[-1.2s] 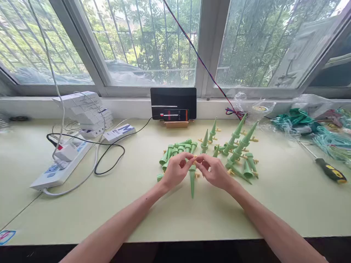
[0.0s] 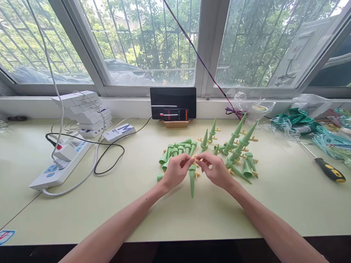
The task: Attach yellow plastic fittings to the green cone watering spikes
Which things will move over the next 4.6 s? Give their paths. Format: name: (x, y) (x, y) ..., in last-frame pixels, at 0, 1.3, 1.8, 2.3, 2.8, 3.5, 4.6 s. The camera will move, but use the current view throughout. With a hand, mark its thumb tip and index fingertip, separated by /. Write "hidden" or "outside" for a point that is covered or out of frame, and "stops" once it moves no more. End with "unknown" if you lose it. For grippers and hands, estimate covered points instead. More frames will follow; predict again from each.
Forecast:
green cone watering spike: (192, 179) (192, 181) (193, 176) (192, 172) stops
yellow plastic fitting: (195, 160) (201, 155) (198, 157) (197, 159) (196, 159) (196, 163) (196, 164)
left hand: (194, 159)/(192, 167) (196, 169)/(196, 170) (195, 164)/(196, 164) (194, 161)/(192, 163) stops
right hand: (198, 161)/(195, 162) (202, 155)/(201, 157) (200, 157)/(199, 160) (199, 160)/(199, 163) (198, 161)/(196, 164) (200, 163)/(198, 167) (201, 164)/(202, 170)

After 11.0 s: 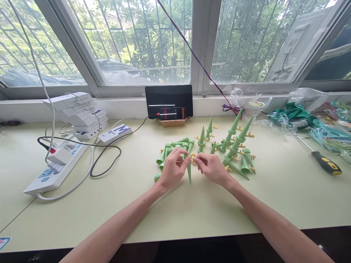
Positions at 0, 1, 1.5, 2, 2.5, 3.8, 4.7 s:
green cone watering spike: (189, 169) (189, 169) (190, 167) (188, 163) (187, 157) (186, 157) (187, 160)
left hand: (190, 157)/(189, 158) (190, 157)/(188, 155) (190, 157)/(189, 155) (191, 158)/(188, 153) stops
right hand: (195, 159)/(199, 168) (194, 160)/(195, 165) (193, 159)/(194, 163) (193, 159)/(193, 158) (195, 156)/(195, 160) (194, 157)/(195, 157) (196, 155)/(199, 166)

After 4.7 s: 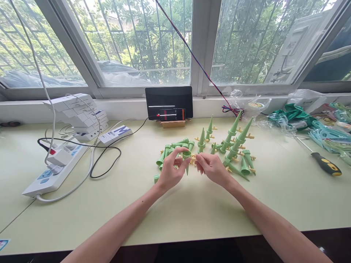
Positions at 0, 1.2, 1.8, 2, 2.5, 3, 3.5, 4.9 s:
right hand: (196, 156)/(199, 168) (193, 160)/(194, 161) (195, 158)/(197, 165) (196, 157)/(202, 169) (194, 159)/(195, 161) (196, 158)/(199, 166) (196, 157)/(203, 168) (197, 159)/(199, 167)

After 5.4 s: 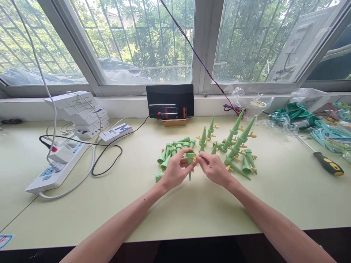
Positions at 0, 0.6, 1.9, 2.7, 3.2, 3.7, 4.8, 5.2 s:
green cone watering spike: (190, 164) (190, 164) (190, 164) (185, 157) (192, 158) (199, 157) (207, 164) (208, 163)
left hand: (197, 162)/(195, 153) (197, 163)/(195, 153) (198, 163)/(194, 153) (185, 149)/(186, 157) (188, 152)/(186, 163) (193, 157)/(188, 170) stops
right hand: (197, 157)/(201, 166) (197, 157)/(202, 167) (197, 157)/(201, 167) (196, 157)/(197, 158) (194, 161)/(194, 157) (200, 154)/(200, 157) (205, 153)/(212, 163) (209, 150)/(212, 159)

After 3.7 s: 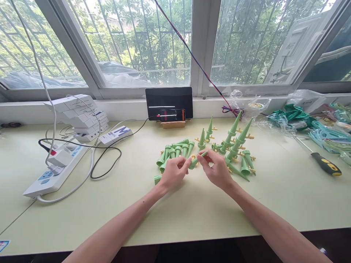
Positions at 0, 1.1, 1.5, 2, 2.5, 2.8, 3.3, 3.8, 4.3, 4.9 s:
green cone watering spike: (197, 159) (206, 165) (207, 165) (208, 163) hidden hidden hidden hidden hidden hidden
left hand: (192, 159)/(187, 173) (192, 160)/(186, 173) (192, 161)/(186, 174) (192, 162)/(186, 174) (192, 163)/(187, 173) (194, 168)/(186, 177) (191, 164)/(190, 170) stops
right hand: (199, 156)/(198, 159) (204, 155)/(211, 164) (208, 152)/(211, 161) (210, 150)/(212, 160) (206, 152)/(207, 161) (198, 160)/(203, 169) (197, 161)/(202, 169) (198, 160)/(202, 169) (197, 162)/(202, 170) (196, 163)/(202, 171)

